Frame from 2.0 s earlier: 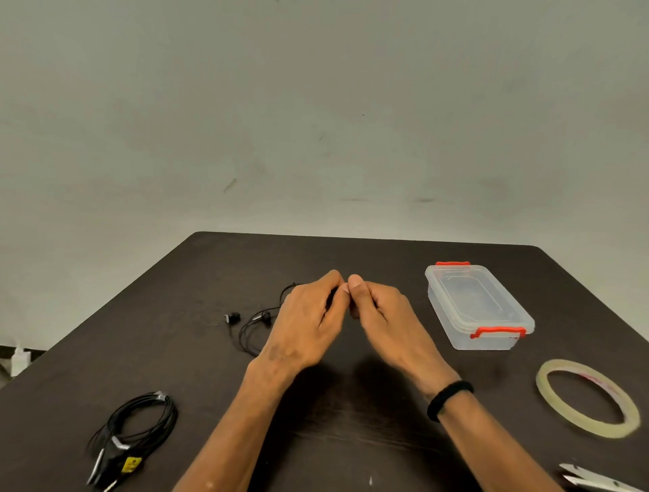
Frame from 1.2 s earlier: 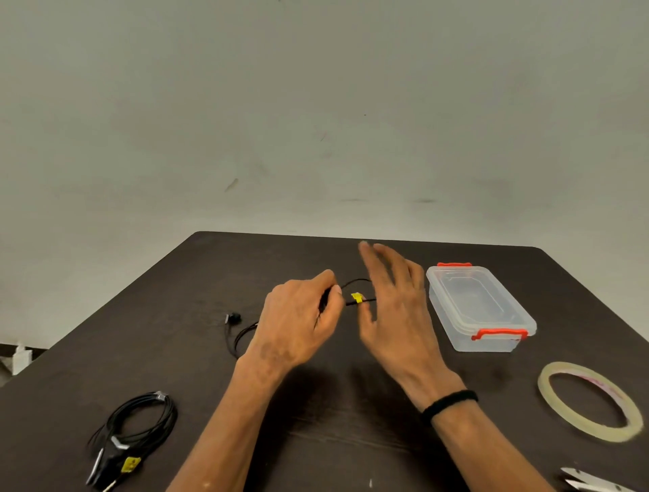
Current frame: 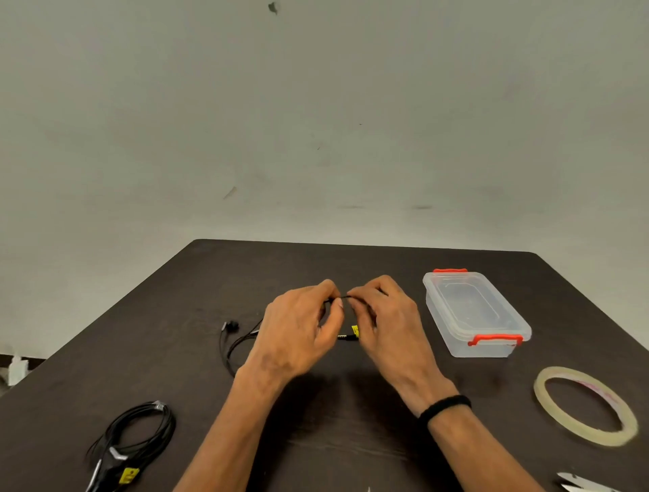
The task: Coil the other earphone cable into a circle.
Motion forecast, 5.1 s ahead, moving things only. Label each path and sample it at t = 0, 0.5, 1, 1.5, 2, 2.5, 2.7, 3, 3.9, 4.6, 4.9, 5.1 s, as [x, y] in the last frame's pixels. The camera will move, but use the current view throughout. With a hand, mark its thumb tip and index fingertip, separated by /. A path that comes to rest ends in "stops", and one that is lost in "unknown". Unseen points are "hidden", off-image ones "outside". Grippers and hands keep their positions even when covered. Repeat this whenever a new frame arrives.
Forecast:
black earphone cable with yellow tag: [343, 309] [339, 302] [340, 301] [346, 300] [336, 269] [341, 316] [323, 314] [327, 310] [332, 317] [340, 314] [340, 316] [333, 317]
clear plastic box with red latches: [476, 312] [476, 312] [476, 312] [476, 312] [476, 312] [476, 312] [476, 312] [476, 312] [476, 312] [489, 314] stops
left hand: [340, 300]/[333, 309] [329, 294]/[323, 304] [332, 295]/[329, 303] [342, 293]/[344, 291] [281, 276]/[276, 287] [350, 301]/[342, 302] [317, 270]/[296, 294] [247, 266]/[218, 258] [306, 282]/[299, 308] [286, 276]/[280, 301] [309, 282]/[298, 304] [287, 276]/[280, 294]
right hand: [353, 299]/[349, 294] [368, 307]/[357, 270] [372, 289]/[367, 283] [350, 302]/[356, 284] [398, 283]/[388, 281] [354, 310]/[335, 285] [370, 292]/[359, 283] [380, 296]/[373, 293] [364, 301]/[351, 277] [380, 297]/[391, 311] [365, 290]/[374, 316] [384, 294]/[364, 306]

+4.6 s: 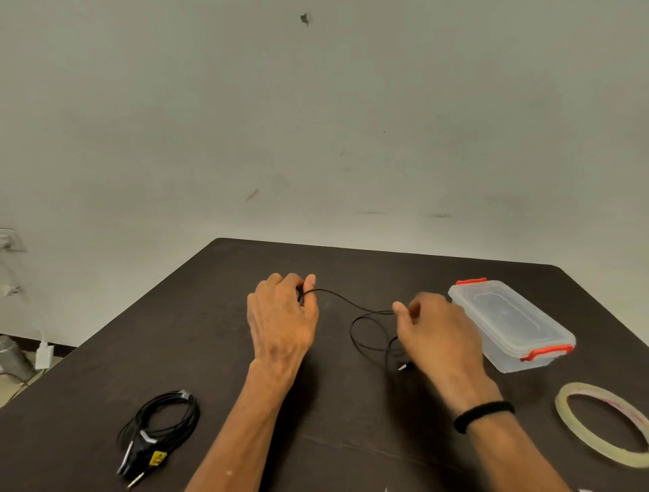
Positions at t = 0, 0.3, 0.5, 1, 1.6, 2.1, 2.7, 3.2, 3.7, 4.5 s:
black earphone cable with yellow tag: [360, 317] [360, 318] [353, 320] [362, 343] [354, 318] [351, 315] [368, 329] [371, 321] [376, 329] [364, 320]
left hand: [309, 277]/[302, 301] [330, 284]/[320, 305] [310, 277]/[301, 295] [342, 289]/[333, 302] [316, 275]/[316, 283] [238, 274]/[250, 276] [337, 282]/[337, 262] [296, 303]/[292, 288] [375, 333]/[367, 265] [322, 272]/[309, 253]
right hand: [399, 303]/[410, 317] [386, 295]/[393, 321] [405, 300]/[384, 310] [360, 313]/[353, 294] [400, 297]/[393, 294] [418, 301]/[410, 301] [399, 296]/[392, 294] [459, 268]/[454, 269] [445, 272]/[439, 270] [390, 290]/[383, 288]

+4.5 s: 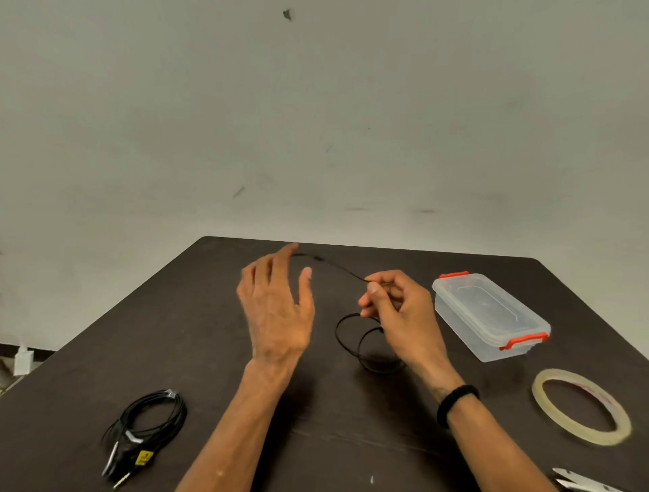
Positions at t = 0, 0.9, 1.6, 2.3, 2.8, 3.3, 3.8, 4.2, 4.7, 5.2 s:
black earphone cable with yellow tag: [350, 314] [313, 309] [282, 335] [280, 337] [281, 340] [286, 340] [281, 339] [295, 336] [288, 331] [274, 333]
left hand: [308, 268]/[295, 250] [293, 280]/[282, 301] [338, 309]/[340, 308] [348, 292]/[353, 281] [354, 297]/[358, 293] [364, 298]/[369, 295] [358, 297]/[365, 291] [380, 316]/[381, 323] [378, 308]/[348, 324] [350, 280]/[337, 296]
right hand: [374, 285]/[368, 283] [367, 287]/[363, 296] [408, 335]/[383, 325] [381, 308]/[379, 313] [367, 318]/[356, 317] [380, 301]/[385, 322] [368, 292]/[363, 313] [396, 271]/[384, 262] [417, 277]/[404, 271] [362, 292]/[352, 316]

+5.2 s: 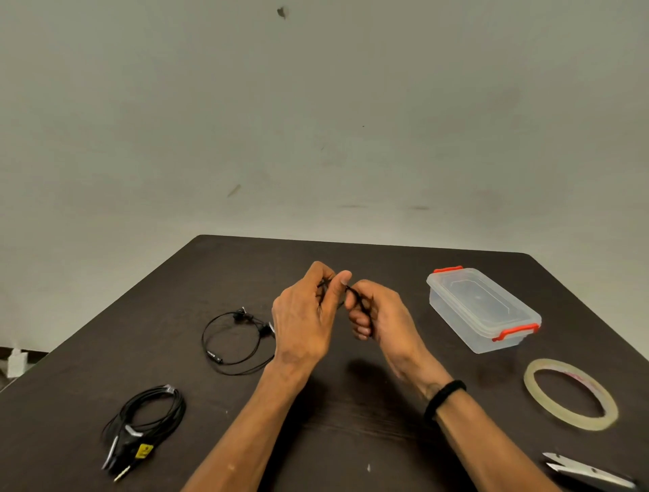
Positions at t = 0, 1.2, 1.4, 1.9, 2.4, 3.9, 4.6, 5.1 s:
black earphone cable with yellow tag: [272, 327] [275, 331] [271, 329] [324, 326] [285, 326] [329, 332] [382, 312] [343, 312]
left hand: [345, 273]/[333, 289] [373, 303]/[360, 318] [348, 281]/[331, 315] [312, 261]/[298, 305] [343, 296]/[337, 326] [330, 267]/[306, 312] [380, 303]/[355, 335] [348, 282]/[333, 318]
right hand: [358, 285]/[348, 310] [392, 264]/[377, 277] [369, 279]/[363, 296] [337, 296]/[341, 335] [373, 263]/[360, 262] [342, 304]/[348, 332] [400, 267]/[382, 270] [349, 290]/[351, 316]

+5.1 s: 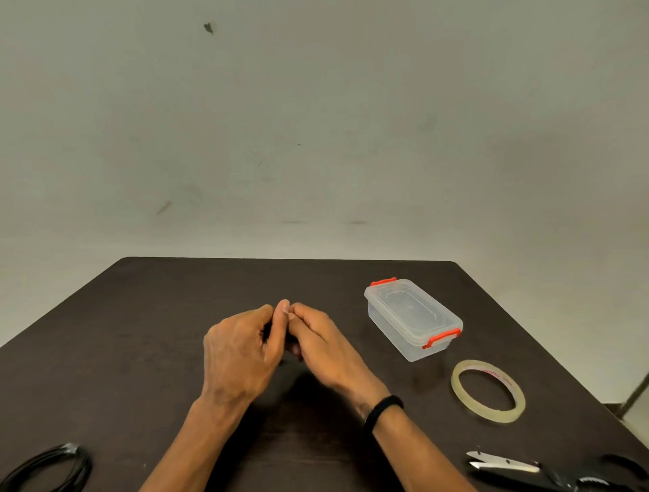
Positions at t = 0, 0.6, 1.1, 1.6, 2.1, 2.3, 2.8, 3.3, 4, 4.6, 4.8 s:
black earphone cable with yellow tag: [279, 335] [277, 365] [276, 369] [336, 301] [353, 371] [349, 386] [377, 343] [388, 353] [366, 389] [389, 379] [381, 388]
left hand: [282, 303]/[268, 342] [271, 295]/[256, 343] [263, 280]/[282, 320] [328, 317]/[331, 377] [355, 321]/[313, 360] [354, 305]/[312, 342] [353, 317]/[355, 369] [373, 376]/[374, 402] [363, 387]/[359, 342] [350, 355]/[359, 364] [376, 365]/[386, 379]
right hand: [285, 311]/[288, 338] [275, 344]/[285, 361] [280, 313]/[286, 328] [349, 257]/[333, 255] [346, 335]/[326, 361] [352, 357]/[344, 395] [392, 308]/[390, 332] [397, 310]/[370, 319] [370, 346]/[336, 358] [409, 325]/[412, 371] [392, 329]/[402, 377]

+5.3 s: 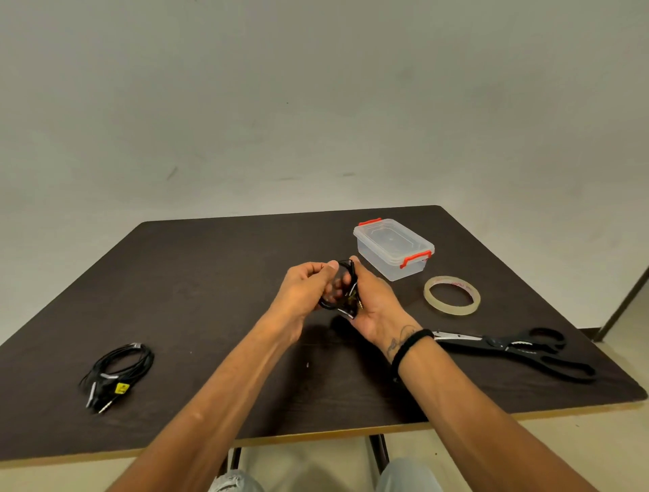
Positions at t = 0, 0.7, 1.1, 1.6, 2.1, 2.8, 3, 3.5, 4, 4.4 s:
black earphone cable with yellow tag: [343, 289] [327, 251] [330, 238] [320, 250] [317, 267] [324, 256] [334, 265] [337, 272] [335, 271] [343, 274]
left hand: [337, 262]/[341, 275] [320, 223]/[326, 231] [321, 218]/[328, 226] [316, 230]/[326, 233] [317, 248]/[328, 254] [316, 239]/[328, 240] [331, 247]/[343, 252] [341, 252]/[354, 257] [336, 252]/[348, 255] [343, 259]/[356, 258]
right hand: [349, 258]/[341, 279] [330, 274]/[321, 279] [325, 291]/[327, 283] [336, 293]/[330, 282] [358, 271]/[361, 268] [336, 296]/[337, 288] [346, 276]/[346, 265] [340, 279]/[363, 267] [342, 275]/[344, 265] [351, 268]/[356, 267]

